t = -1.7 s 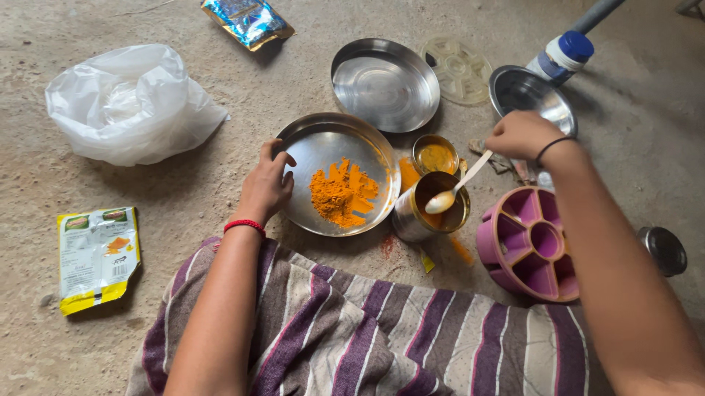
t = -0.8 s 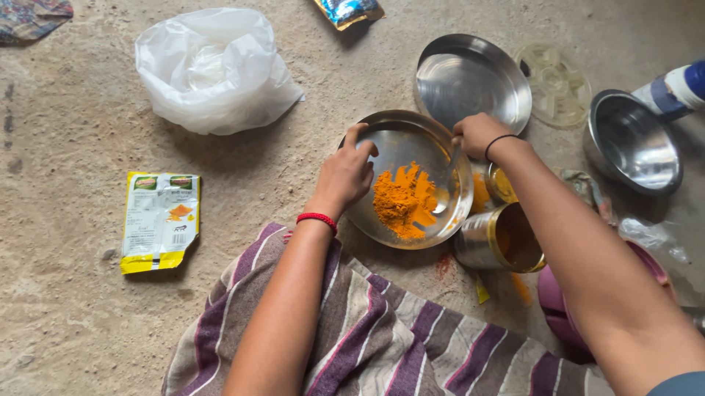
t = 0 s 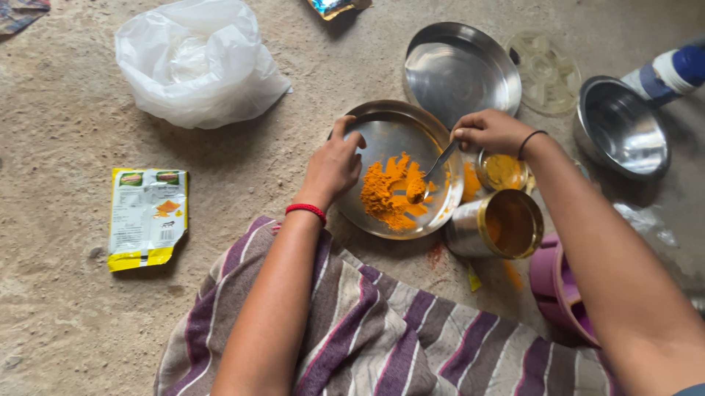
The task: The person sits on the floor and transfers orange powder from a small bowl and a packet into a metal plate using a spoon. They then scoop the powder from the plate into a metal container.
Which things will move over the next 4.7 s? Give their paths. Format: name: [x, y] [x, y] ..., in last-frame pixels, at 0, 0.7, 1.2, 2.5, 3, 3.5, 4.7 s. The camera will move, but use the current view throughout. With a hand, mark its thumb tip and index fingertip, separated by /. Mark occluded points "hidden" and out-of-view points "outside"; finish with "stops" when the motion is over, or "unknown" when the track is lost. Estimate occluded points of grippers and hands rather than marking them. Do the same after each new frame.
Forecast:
round steel plate with orange powder: [394, 169] [397, 171] [394, 170] [394, 168] [393, 168] [396, 169] [411, 170]
metal spoon: [435, 166] [519, 195] [532, 168] [407, 169] [437, 166] [526, 186] [537, 221]
left hand: [357, 160]/[360, 146] [350, 170]/[354, 156] [346, 166]/[349, 153] [336, 146]/[331, 128] [335, 147]/[331, 128] [342, 161]/[346, 145] [351, 170]/[360, 162]
right hand: [456, 135]/[452, 140] [548, 168]/[547, 165] [574, 131]/[576, 126] [426, 147]/[422, 151] [457, 145]/[452, 147] [568, 168]/[558, 170] [567, 243]/[565, 230]

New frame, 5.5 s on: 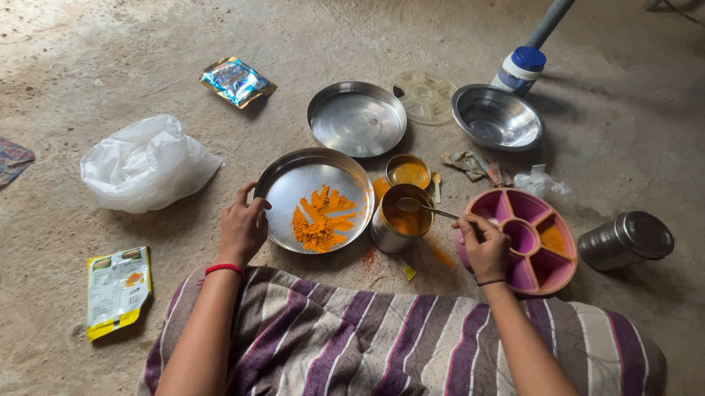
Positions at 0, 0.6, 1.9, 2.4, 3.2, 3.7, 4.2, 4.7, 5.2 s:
round steel plate with orange powder: [314, 200] [313, 203] [307, 204] [306, 205] [305, 205] [302, 208] [301, 205] [301, 208] [306, 205]
metal spoon: [436, 211] [334, 202] [331, 249] [332, 248] [334, 220] [415, 200] [410, 218] [377, 196] [350, 205]
left hand: [262, 218]/[267, 208] [254, 221]/[247, 218] [248, 228]/[250, 227] [248, 229]/[249, 228] [248, 230]/[247, 230] [246, 229]/[241, 232] [244, 225]/[237, 231] [244, 227]/[238, 232] [249, 228]/[248, 229]
right hand: [462, 221]/[459, 219] [370, 209]/[362, 211] [358, 250]/[354, 252] [357, 240]/[352, 248] [363, 217]/[360, 227] [455, 205]/[452, 218] [430, 233]/[431, 225] [404, 218]/[397, 213] [360, 219]/[357, 210]

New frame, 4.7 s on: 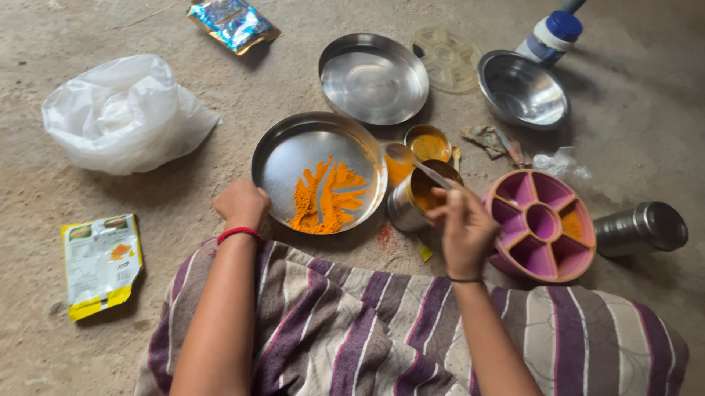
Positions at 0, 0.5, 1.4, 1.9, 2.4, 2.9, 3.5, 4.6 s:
round steel plate with orange powder: [319, 173] [326, 170] [318, 154] [295, 119] [290, 122] [293, 117] [282, 113] [304, 130]
metal spoon: [424, 168] [379, 174] [368, 186] [359, 157] [369, 121] [364, 131] [358, 150] [396, 147]
left hand: [258, 191]/[250, 195] [264, 191]/[261, 193] [251, 145]/[250, 150] [205, 141]/[205, 128] [203, 142]/[211, 136] [202, 139]/[209, 133] [193, 144]/[204, 132] [220, 160]/[244, 163]
right hand: [454, 194]/[443, 187] [390, 190]/[385, 180] [390, 210]/[387, 197] [392, 192]/[386, 174] [398, 154]/[395, 136] [395, 163]/[392, 146] [389, 173]/[387, 160] [434, 126]/[425, 130]

